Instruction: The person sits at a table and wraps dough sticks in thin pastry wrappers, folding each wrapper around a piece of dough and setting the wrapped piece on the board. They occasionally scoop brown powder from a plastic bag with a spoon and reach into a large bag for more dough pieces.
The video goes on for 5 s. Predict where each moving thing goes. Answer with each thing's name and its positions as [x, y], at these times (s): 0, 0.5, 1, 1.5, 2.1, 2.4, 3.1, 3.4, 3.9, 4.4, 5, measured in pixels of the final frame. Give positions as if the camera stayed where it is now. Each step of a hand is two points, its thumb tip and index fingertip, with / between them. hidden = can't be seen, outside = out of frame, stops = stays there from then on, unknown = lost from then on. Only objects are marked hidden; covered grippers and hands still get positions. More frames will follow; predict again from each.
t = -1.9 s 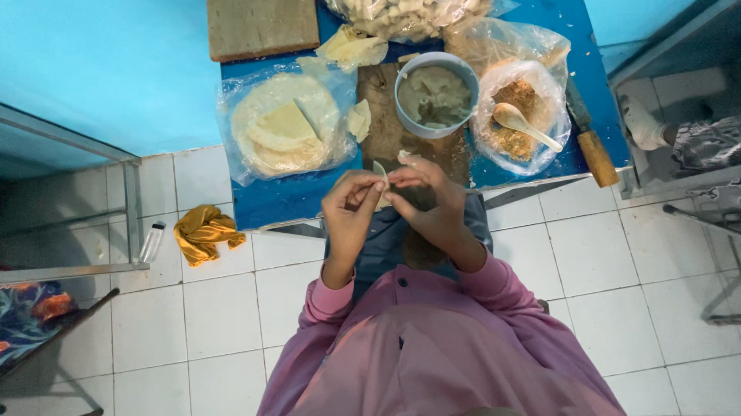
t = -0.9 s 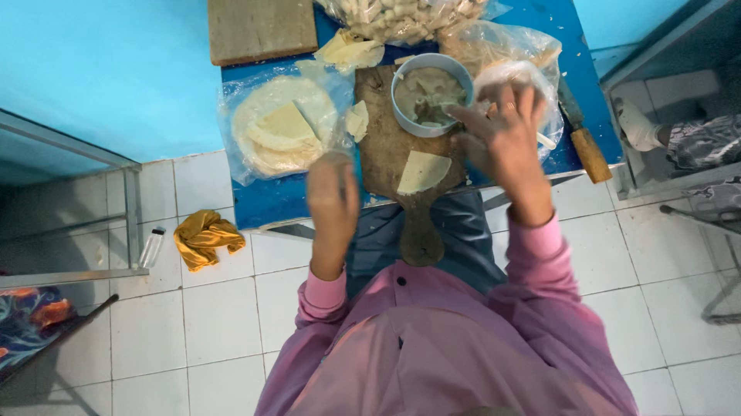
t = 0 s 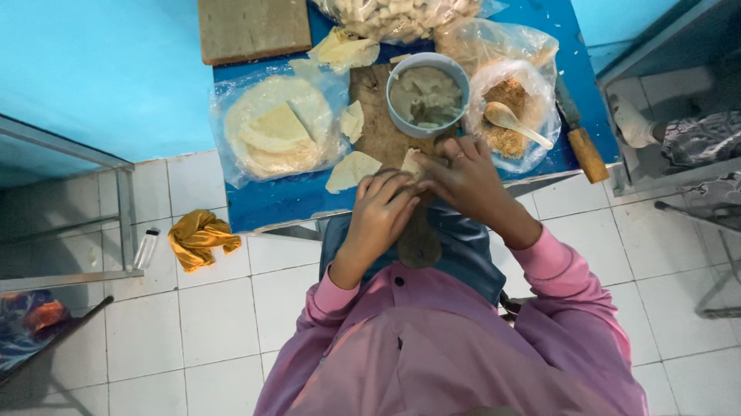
white plastic spoon: [512, 121] [512, 121] [506, 121] [505, 112] [512, 129] [441, 175] [521, 124] [510, 119] stops
triangular pastry wrapper: [413, 164] [413, 167] [417, 171] [412, 171] [405, 179] [401, 180] [410, 179] [412, 181] [408, 178] [406, 176] [402, 169]
left hand: [415, 202]/[416, 189] [409, 199]/[405, 186] [399, 186]/[393, 183] [393, 179]/[386, 165] [384, 186]/[377, 169] [385, 188]/[377, 169] [393, 183]/[385, 170] [393, 188]/[395, 179] [398, 194]/[404, 181] [401, 194]/[402, 183] [396, 187]/[400, 180]
right hand: [424, 187]/[415, 156] [424, 186]/[419, 156] [526, 132]/[536, 109] [527, 121]/[537, 96] [541, 131]/[555, 109] [475, 173]/[481, 160] [540, 150]/[548, 151] [467, 165]/[482, 150] [420, 183]/[435, 151] [418, 203]/[423, 165] [416, 184]/[413, 148]

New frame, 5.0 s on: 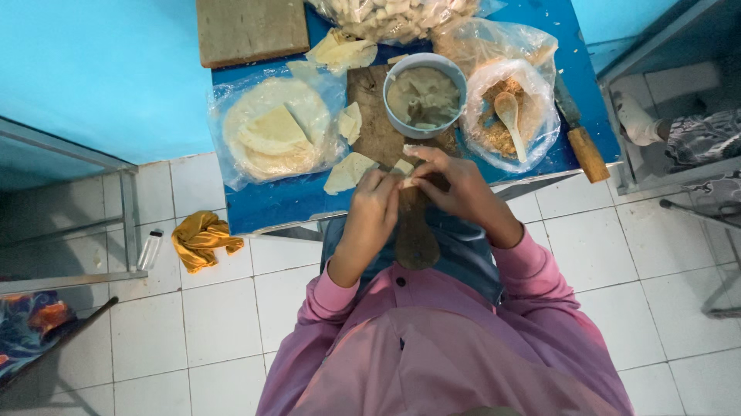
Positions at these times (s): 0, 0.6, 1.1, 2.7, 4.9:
triangular pastry wrapper: [347, 172] [347, 172] [347, 172] [419, 178] [401, 185]
large plastic bag of pastry rolls: [393, 16] [393, 16] [393, 16] [393, 16] outside
left hand: [396, 188]/[399, 180] [397, 186]/[398, 179] [392, 176]/[395, 169] [409, 173]/[409, 168] outside
right hand: [416, 185]/[412, 149] [411, 184]/[404, 149] [409, 176]/[401, 152] [464, 125]/[442, 116] outside

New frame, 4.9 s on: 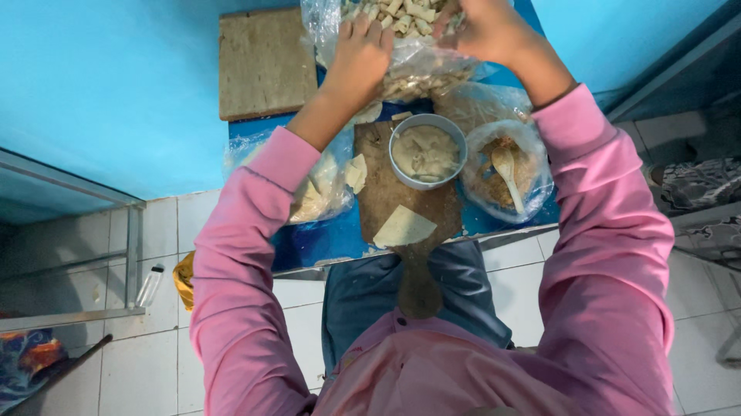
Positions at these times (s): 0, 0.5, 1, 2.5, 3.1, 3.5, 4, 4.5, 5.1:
large plastic bag of pastry rolls: [405, 37] [404, 32] [408, 46] [402, 62] stops
left hand: [386, 46]/[394, 19] [394, 65]/[392, 59] [372, 132]/[378, 91] [400, 243]/[382, 221] [396, 232]/[385, 223] [389, 230]/[381, 219] stops
right hand: [433, 44]/[420, 4] [419, 71]/[405, 6] [443, 91]/[421, 73] [467, 181]/[457, 164] [428, 232]/[413, 209] [417, 233]/[411, 210] [455, 211]/[458, 194] [521, 181]/[534, 158] [532, 181]/[543, 163]

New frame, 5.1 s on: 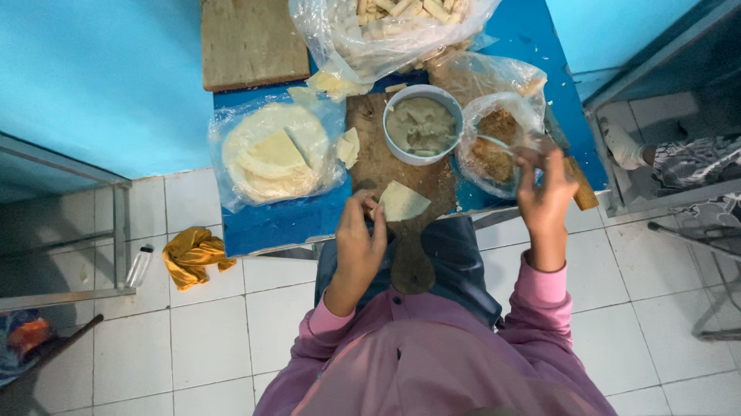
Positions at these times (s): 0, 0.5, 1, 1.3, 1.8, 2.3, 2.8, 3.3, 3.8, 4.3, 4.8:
white plastic spoon: [498, 143] [503, 151] [449, 190] [414, 198] [496, 181] [496, 158] stops
left hand: [379, 208]/[372, 195] [380, 210]/[369, 191] [382, 211]/[369, 190] [382, 206]/[367, 188] [389, 206]/[378, 189] [392, 214]/[388, 201] [397, 216]/[399, 204] [396, 216]/[397, 206] [397, 213]/[396, 206] [394, 211]/[393, 205] [391, 202]/[392, 197]
right hand: [527, 158]/[538, 140] [534, 156]/[550, 137] [490, 190]/[507, 173] [452, 205]/[465, 196] [517, 196]/[537, 199] [431, 204]/[443, 182] [422, 205]/[435, 175] [414, 222]/[415, 188] [412, 213]/[410, 179] [408, 209]/[403, 187] [406, 199]/[397, 172]

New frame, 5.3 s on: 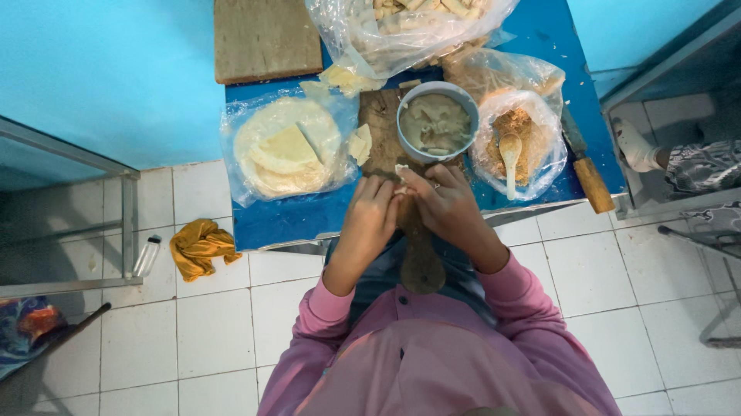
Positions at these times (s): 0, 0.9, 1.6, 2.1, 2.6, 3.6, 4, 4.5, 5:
triangular pastry wrapper: [402, 190] [413, 165] hidden hidden hidden hidden hidden hidden hidden
ragged-edged pastry wrapper: hidden hidden hidden hidden [298, 147] [402, 203] [413, 207] [429, 202] [417, 184]
triangular pastry wrapper: hidden hidden hidden hidden [294, 144] [397, 199] [409, 204] [396, 217] [349, 206]
left hand: [396, 197]/[394, 189] [350, 192]/[347, 178] [299, 174]/[293, 163] [303, 162]/[302, 154] [281, 138]/[278, 138] [401, 214]/[399, 204] [414, 232]/[411, 226] [382, 229]/[381, 220] [339, 221]/[336, 214]
right hand: [413, 195]/[404, 171] [432, 172]/[407, 123] unknown

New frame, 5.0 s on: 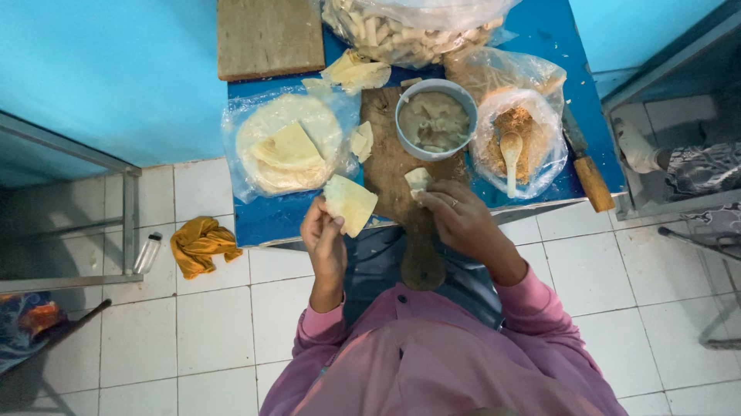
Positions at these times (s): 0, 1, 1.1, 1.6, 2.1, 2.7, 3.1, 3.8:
left hand: [340, 219]/[337, 212] [386, 206]/[379, 191] [400, 201]/[389, 181] [405, 192]/[398, 179] [403, 187]/[398, 181] [398, 185]/[395, 177] [398, 185]/[397, 177] [412, 186]/[414, 174]
right hand: [438, 208]/[422, 195] [457, 163]/[454, 136] [461, 162]/[455, 141] [466, 153]/[449, 132] [441, 192]/[434, 178] [424, 205]/[427, 174] [501, 178]/[524, 164] [543, 160]/[555, 144]

